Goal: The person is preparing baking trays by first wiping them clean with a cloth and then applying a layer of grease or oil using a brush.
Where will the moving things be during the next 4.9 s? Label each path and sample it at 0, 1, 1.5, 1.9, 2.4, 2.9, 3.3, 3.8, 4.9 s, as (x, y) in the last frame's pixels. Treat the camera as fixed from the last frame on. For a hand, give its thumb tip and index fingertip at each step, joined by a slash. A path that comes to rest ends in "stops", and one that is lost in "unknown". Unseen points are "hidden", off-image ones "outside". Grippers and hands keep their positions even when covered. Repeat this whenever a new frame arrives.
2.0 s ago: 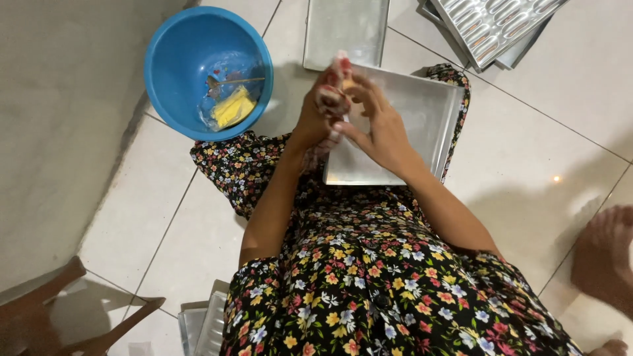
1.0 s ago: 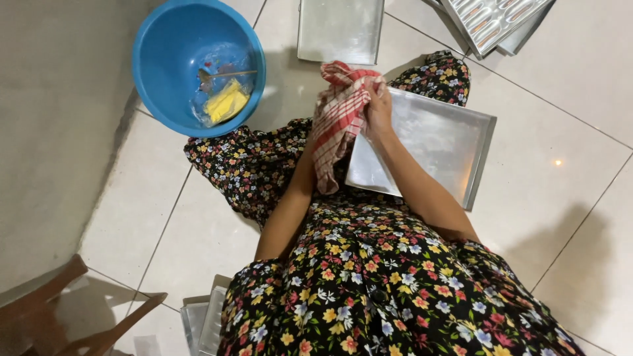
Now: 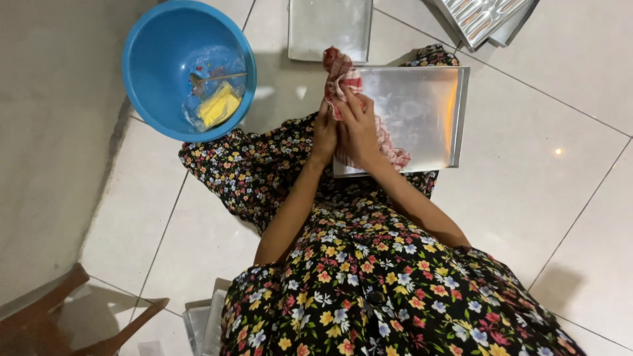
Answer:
flat rectangular metal baking tray: (400, 120) (432, 109) (423, 102) (409, 95) (420, 61) (413, 118) (349, 130) (322, 160) (241, 169)
red and white checked cloth: (356, 111) (407, 99) (431, 89) (375, 130) (352, 103) (388, 78) (354, 127) hidden (328, 21)
left hand: (343, 108)/(336, 88) (363, 103)/(360, 81) (338, 93)/(335, 76) (320, 78)/(318, 63) (324, 83)/(324, 70) (343, 112)/(338, 96) (297, 112)/(302, 111) (326, 135)/(334, 130) (313, 122)/(308, 109)
right hand: (337, 112)/(336, 94) (398, 90)/(400, 69) (421, 88)/(424, 58) (355, 151)/(358, 133) (340, 131)/(339, 116) (369, 67)/(381, 45) (330, 127)/(336, 112) unknown

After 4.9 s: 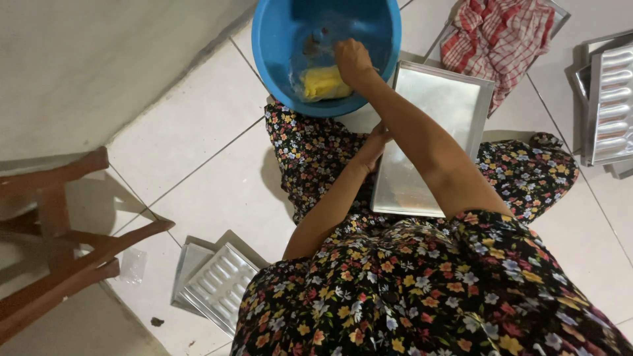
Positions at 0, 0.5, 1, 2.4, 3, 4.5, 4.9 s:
flat rectangular metal baking tray: (431, 140) (399, 128) (320, 63) (415, 101) (476, 146) (477, 150) (490, 140)
wooden-handled pastry brush: (341, 49) (327, 28) (395, 6) (485, 73) (516, 131) (488, 114) (456, 187)
left hand: (401, 129)/(395, 115) (359, 116)/(351, 102) (272, 78)/(269, 74) (367, 99)/(359, 80) (445, 124)/(438, 89) (449, 117)/(452, 89) (460, 102)/(464, 78)
right hand: (346, 58)/(341, 56) (342, 28)/(334, 25) (400, 15)/(398, 5) (491, 88)/(487, 69) (509, 144)/(514, 121) (478, 125)/(484, 103) (454, 185)/(452, 166)

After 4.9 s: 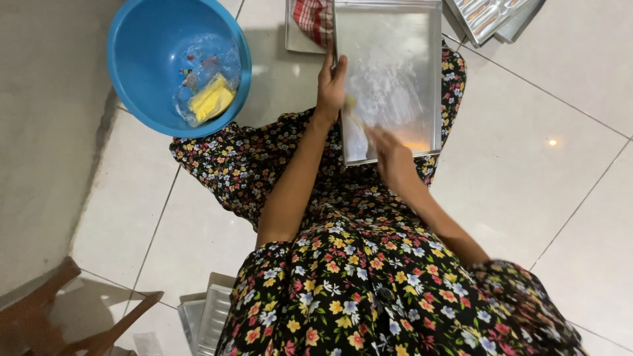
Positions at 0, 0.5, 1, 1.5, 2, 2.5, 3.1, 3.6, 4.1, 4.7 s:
flat rectangular metal baking tray: (390, 81) (380, 73) (390, 74) (384, 77) (376, 78) (372, 77) (372, 75) (378, 75) (378, 78) (377, 82)
wooden-handled pastry brush: (376, 140) (378, 151) (400, 145) (400, 132) (427, 137) (460, 112) (430, 120) (363, 64) (343, 71) (374, 73)
left hand: (346, 60)/(338, 35) (336, 55)/(328, 29) (342, 44)/(346, 35) (334, 46)/(332, 27) (327, 42)/(324, 23) (325, 56)/(313, 25) (330, 60)/(312, 31) (336, 59)/(318, 30) (331, 66)/(319, 41) (328, 70)/(319, 45)
right hand: (376, 138)/(366, 122) (383, 156)/(364, 133) (391, 145)/(378, 138) (397, 137)/(377, 133) (410, 139)/(400, 136) (450, 100)/(438, 90) (432, 119)/(424, 95) (359, 81)/(358, 50) (337, 76)/(338, 58) (376, 87)/(370, 66)

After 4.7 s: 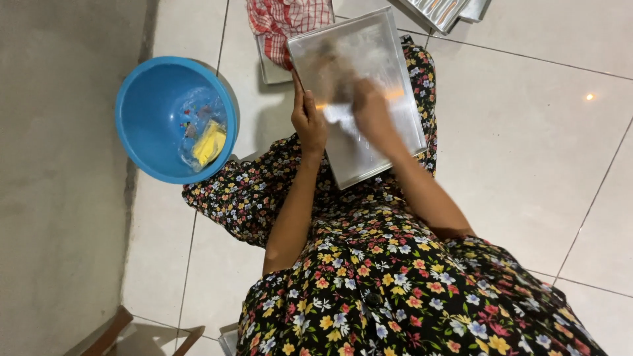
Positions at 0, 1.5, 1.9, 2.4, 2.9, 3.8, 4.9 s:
flat rectangular metal baking tray: (358, 96) (359, 102) (369, 101) (373, 104) (374, 99) (374, 102) (369, 98)
wooden-handled pastry brush: (354, 87) (390, 106) (359, 112) (358, 73) (360, 78) (352, 94) (337, 124)
left hand: (309, 96)/(296, 76) (308, 94)/(300, 76) (325, 93)/(312, 69) (323, 91)/(315, 69) (323, 93)/(316, 73) (325, 91)/(318, 69) (321, 89)/(311, 66)
right hand: (359, 100)/(349, 82) (386, 107)/(376, 104) (359, 115)/(352, 97) (353, 69)/(350, 50) (354, 81)/(352, 49) (353, 88)/(349, 61) (335, 108)/(325, 90)

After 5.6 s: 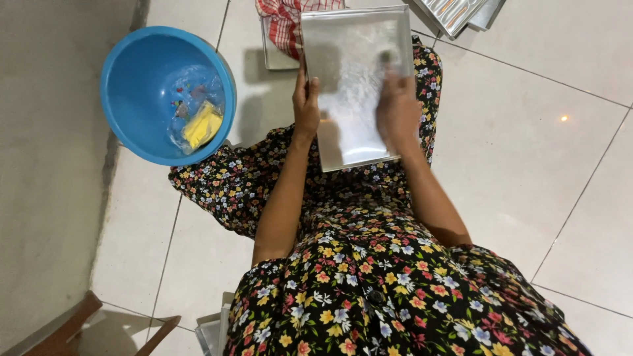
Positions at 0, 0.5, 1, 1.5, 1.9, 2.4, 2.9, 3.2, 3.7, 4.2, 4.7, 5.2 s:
flat rectangular metal baking tray: (361, 87) (365, 87) (371, 83) (365, 80) (374, 80) (371, 75) (369, 72) (370, 74) (361, 68) (365, 62) (367, 79) (360, 55)
wooden-handled pastry brush: (396, 104) (392, 104) (373, 102) (358, 113) (343, 125) (347, 121) (351, 118) (416, 103) (397, 111) (382, 111) (366, 154) (359, 93)
left hand: (316, 79)/(309, 57) (320, 80)/(313, 59) (319, 79)/(315, 55) (319, 79)/(313, 57) (327, 80)/(319, 58) (326, 78)/(318, 55) (323, 77)/(318, 53) (330, 81)/(324, 67) (326, 82)/(319, 63) (325, 74)/(320, 58) (374, 107)/(376, 59) (361, 82)/(352, 56)
right hand: (387, 94)/(385, 71) (384, 90)/(382, 73) (369, 92)/(362, 74) (357, 96)/(348, 80) (344, 99)/(336, 87) (345, 97)/(338, 81) (352, 99)/(344, 77) (405, 87)/(403, 74) (388, 96)/(387, 79) (378, 94)/(371, 70) (364, 93)/(369, 67) (347, 85)/(346, 55)

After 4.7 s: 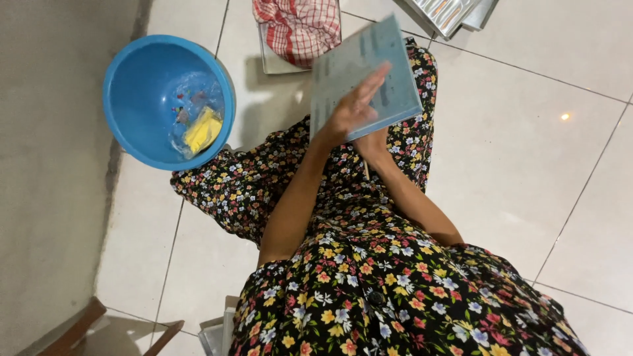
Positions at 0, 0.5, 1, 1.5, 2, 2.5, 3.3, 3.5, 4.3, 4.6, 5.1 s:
flat rectangular metal baking tray: (364, 84) (358, 61) (346, 72) (360, 82) (371, 75) (376, 76) (375, 74) (387, 72) (377, 65) (378, 65) (386, 64)
wooden-handled pastry brush: (364, 158) (356, 98) (385, 47) (387, 57) (382, 62) (357, 74) (386, 78) (355, 92) (422, 80) (369, 100) (354, 112)
left hand: (371, 112)/(374, 65) (359, 88)/(350, 62) (291, 93)/(291, 72) (296, 81)/(306, 71) (302, 63)/(323, 64) (302, 62)/(321, 55) (313, 60)/(307, 47) (321, 66)/(316, 39) (318, 76)/(311, 46) (314, 57)/(321, 56) (322, 62)/(330, 64)
right hand: (362, 98)/(366, 73) (345, 90)/(343, 61) (378, 45)/(369, 29) (380, 58)/(377, 42) (375, 50)/(369, 40) (354, 67)/(356, 65) (382, 68)/(382, 60) (354, 81)/(347, 67) (412, 61)/(412, 64) (365, 91)/(362, 85) (353, 99)/(348, 89)

